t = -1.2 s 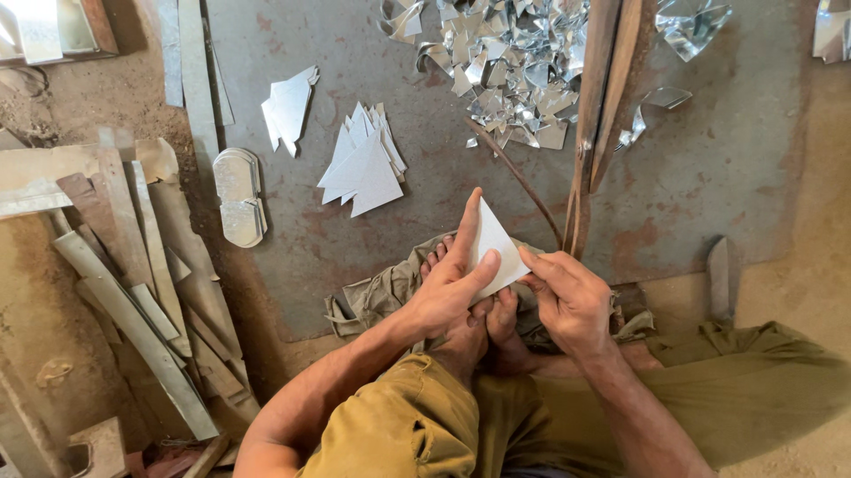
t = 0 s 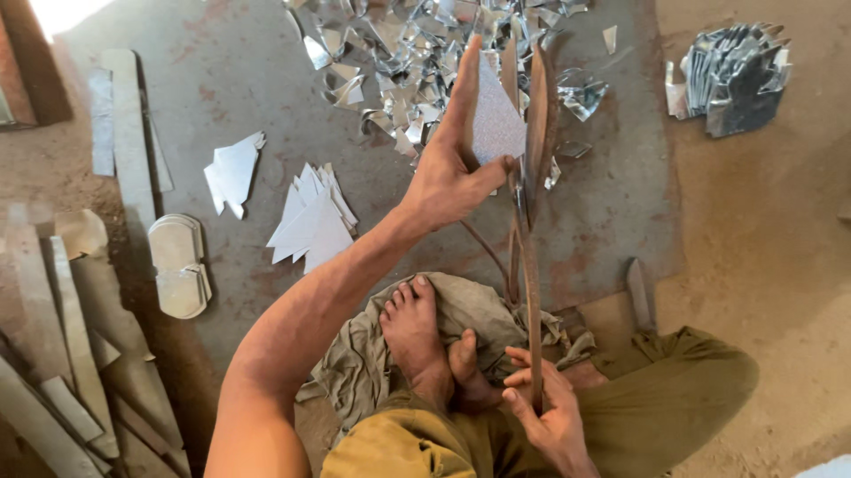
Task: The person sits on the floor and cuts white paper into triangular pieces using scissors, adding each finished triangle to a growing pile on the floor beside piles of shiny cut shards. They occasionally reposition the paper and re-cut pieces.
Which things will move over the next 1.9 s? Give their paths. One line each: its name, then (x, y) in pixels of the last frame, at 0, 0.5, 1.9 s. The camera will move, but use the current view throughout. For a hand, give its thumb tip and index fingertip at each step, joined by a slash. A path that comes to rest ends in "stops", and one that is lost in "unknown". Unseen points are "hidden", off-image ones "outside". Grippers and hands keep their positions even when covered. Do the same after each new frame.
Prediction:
white triangular sheet piece: (497, 119) (502, 123) (545, 282)
large rusty shears: (527, 202) (522, 207) (515, 174)
left hand: (496, 160)/(467, 51) (507, 170)/(485, 59) (473, 273)/(527, 219)
right hand: (505, 390)/(510, 383) (501, 357)/(514, 327) (513, 384)/(548, 346)

